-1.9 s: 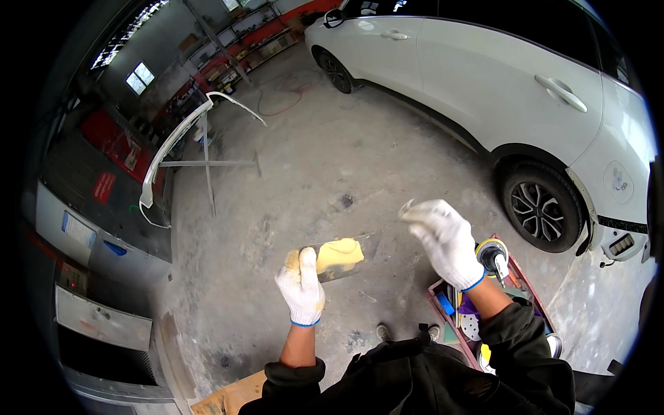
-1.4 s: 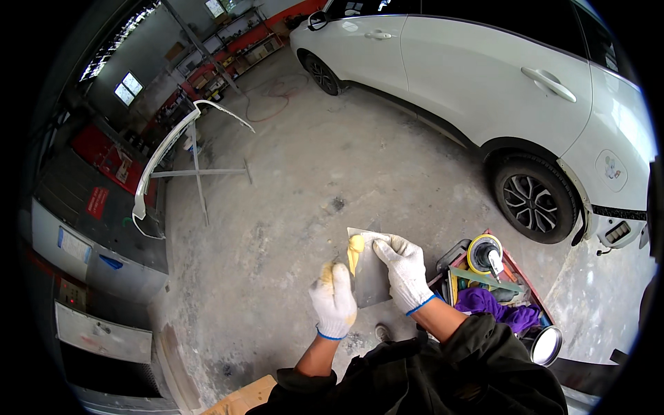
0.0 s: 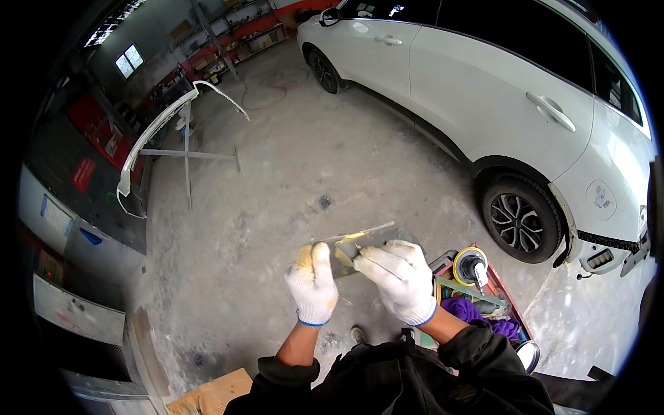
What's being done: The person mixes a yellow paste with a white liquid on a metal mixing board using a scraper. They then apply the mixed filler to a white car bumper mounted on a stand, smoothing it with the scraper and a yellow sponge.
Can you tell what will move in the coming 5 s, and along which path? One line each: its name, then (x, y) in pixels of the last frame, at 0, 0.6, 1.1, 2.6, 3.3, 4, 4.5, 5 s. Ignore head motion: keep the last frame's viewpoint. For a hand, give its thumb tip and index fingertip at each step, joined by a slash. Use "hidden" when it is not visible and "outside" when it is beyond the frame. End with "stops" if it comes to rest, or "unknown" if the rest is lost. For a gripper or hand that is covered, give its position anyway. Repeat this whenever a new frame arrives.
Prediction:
metal mixing board: (351, 247) (358, 259) (356, 234) (348, 285) (306, 271) (327, 274) (361, 236) (326, 279)
dark flat scraper: (376, 247) (368, 244) (378, 245) (416, 286) (378, 258) (351, 270) (383, 243) (351, 260)
left hand: (319, 247)/(326, 249) (325, 240)/(331, 247) (319, 241)/(329, 244) (308, 261)/(317, 261) (280, 269)/(289, 269) (324, 276)/(308, 264) (356, 284)/(354, 278) (291, 259)/(300, 257)
right hand: (377, 278)/(360, 262) (399, 254)/(389, 239) (375, 285)/(354, 269) (383, 264)/(365, 265) (378, 222)/(370, 224) (340, 244)/(342, 249) (390, 209)/(386, 211) (369, 269)/(362, 254)

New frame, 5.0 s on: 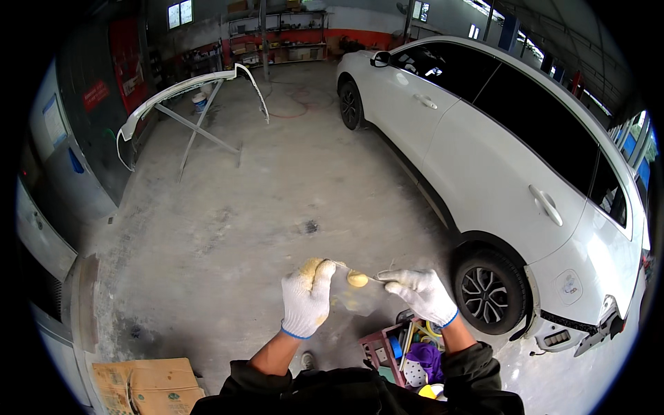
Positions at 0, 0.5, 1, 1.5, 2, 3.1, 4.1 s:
metal mixing board: (355, 290) (350, 284) (354, 276) (362, 292) (383, 276) (342, 284) (383, 327)
dark flat scraper: (373, 280) (378, 283) (375, 302) (382, 278) (395, 292) (357, 296) (419, 321)
left hand: (328, 264)/(334, 265) (325, 270)/(332, 267) (321, 267)/(328, 268) (334, 272)/(340, 272) (352, 278)/(356, 274) (310, 271)/(318, 272) (360, 301)/(367, 302)
right hand: (388, 291)/(384, 277) (376, 309)/(366, 294) (371, 325)/(356, 313) (399, 295)/(395, 280) (384, 324)/(376, 315) (339, 327)/(329, 308) (426, 338)/(425, 320)

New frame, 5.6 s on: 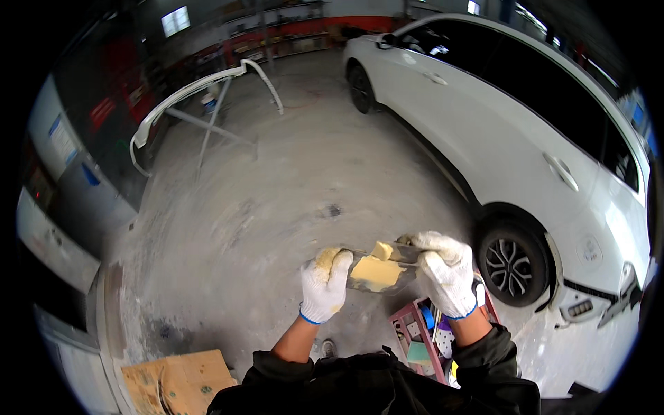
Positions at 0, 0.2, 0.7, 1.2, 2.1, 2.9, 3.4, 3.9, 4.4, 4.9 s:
metal mixing board: (376, 273) (333, 271) (285, 255) (285, 243) (339, 235) (361, 254) (363, 249) (370, 251) (367, 264) (372, 242)
dark flat scraper: (399, 253) (360, 265) hidden hidden (353, 256) (383, 233) (426, 237) (381, 261) (381, 251) (407, 246)
left hand: (345, 255)/(346, 255) (311, 263)/(313, 250) (263, 258)/(265, 251) (275, 251)/(270, 241) (302, 235)/(309, 232) (331, 237)/(335, 238) (327, 232)/(336, 232) (357, 257)/(360, 263) (335, 238)/(343, 242) (338, 232)/(347, 233)
right hand: (415, 258)/(408, 243) (373, 267)/(366, 255) (320, 291)/(304, 284) (319, 275)/(308, 266) (349, 289)/(333, 277) (397, 259)/(392, 240) (440, 224)/(437, 214) (397, 236)/(392, 230) (398, 263)/(391, 252) (388, 278)/(379, 258)

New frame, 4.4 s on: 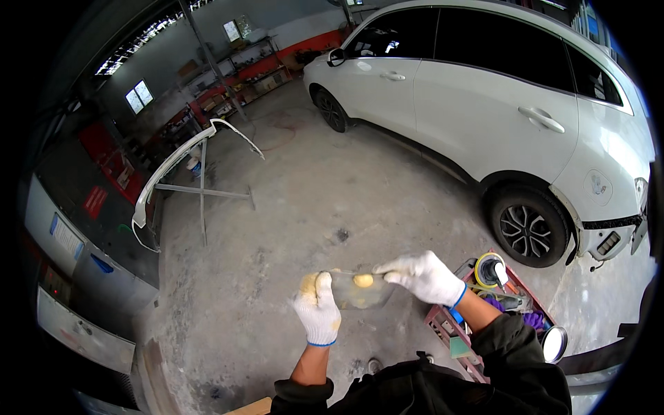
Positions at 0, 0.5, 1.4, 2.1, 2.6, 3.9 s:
metal mixing board: (361, 289) (357, 268) (364, 279) (360, 264) (372, 285) (364, 283)
dark flat scraper: (369, 274) (389, 263) (375, 262) (391, 270) (375, 266) (361, 257)
left hand: (322, 275)/(332, 276) (322, 270)/(333, 267) (330, 268)/(337, 266) (323, 272)/(331, 268) (337, 276)/(343, 275) (330, 277)/(337, 275)
right hand: (389, 280)/(380, 271) (381, 298)/(364, 283) (398, 270)/(389, 258) (382, 303)/(366, 289) (396, 271)/(385, 260) (388, 271)/(379, 255)

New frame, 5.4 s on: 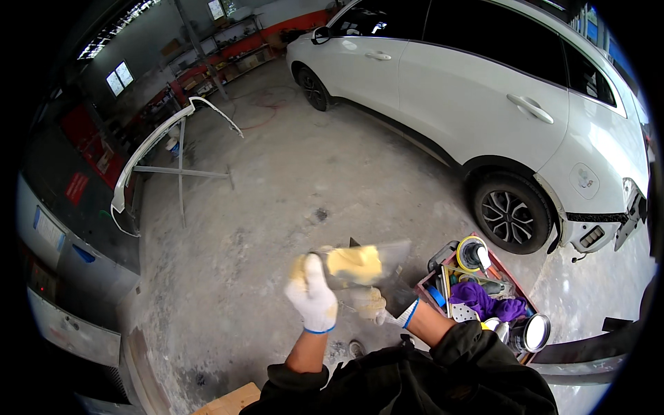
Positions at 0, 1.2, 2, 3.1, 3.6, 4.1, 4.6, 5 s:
metal mixing board: (361, 264) (363, 279) (338, 248) (336, 246) (332, 255) (349, 274) (335, 252) (341, 250)
dark flat scraper: (353, 288) (381, 217) (367, 253) (357, 255) (366, 258) (368, 252) (365, 267) (363, 255)
left hand: (309, 256)/(323, 255) (328, 273)/(333, 278) (304, 258)/(312, 254) (299, 257)/(305, 253) (293, 262)/(301, 257) (312, 263)/(318, 259) (299, 252)/(308, 247) (306, 259)/(312, 253)
right hand: (361, 269)/(348, 281) (401, 202)/(399, 191) (365, 284)/(347, 267) (356, 291)/(336, 279) (364, 289)/(345, 277) (381, 251)/(371, 242) (363, 300)/(341, 290) (370, 284)/(352, 273)

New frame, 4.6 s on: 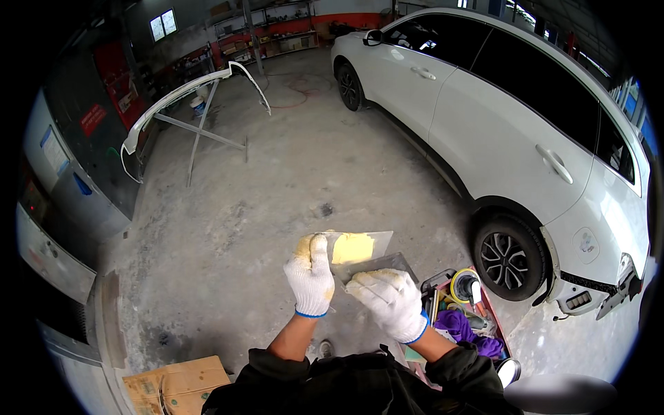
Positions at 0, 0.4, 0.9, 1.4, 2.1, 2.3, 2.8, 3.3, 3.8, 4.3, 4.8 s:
metal mixing board: (355, 248) (362, 248) (368, 269) (345, 251) (370, 241) (368, 269) (346, 257) (393, 276) (411, 338) (399, 288) (359, 223)
dark flat scraper: (380, 270) (383, 257) (380, 249) (402, 239) (390, 240) (394, 236) (400, 249) (417, 277) (428, 296) (398, 271) (352, 214)
left hand: (320, 239)/(329, 236) (326, 247)/(332, 243) (332, 250)/(337, 247) (306, 236)/(315, 236) (355, 265)/(355, 267) (338, 253)/(338, 256) (310, 243)/(319, 246) (362, 238)/(368, 243) (407, 303)/(410, 311) (401, 283)/(400, 278) (337, 215)/(345, 215)
right hand: (369, 301)/(353, 286) (381, 287)/(369, 272) (396, 257)/(388, 241) (413, 228)/(410, 217) (409, 225)/(404, 216) (412, 233)/(404, 218) (406, 249)/(399, 241) (402, 289)/(389, 276) (429, 299)/(424, 295) (454, 369)/(466, 355) (433, 310)/(450, 297)

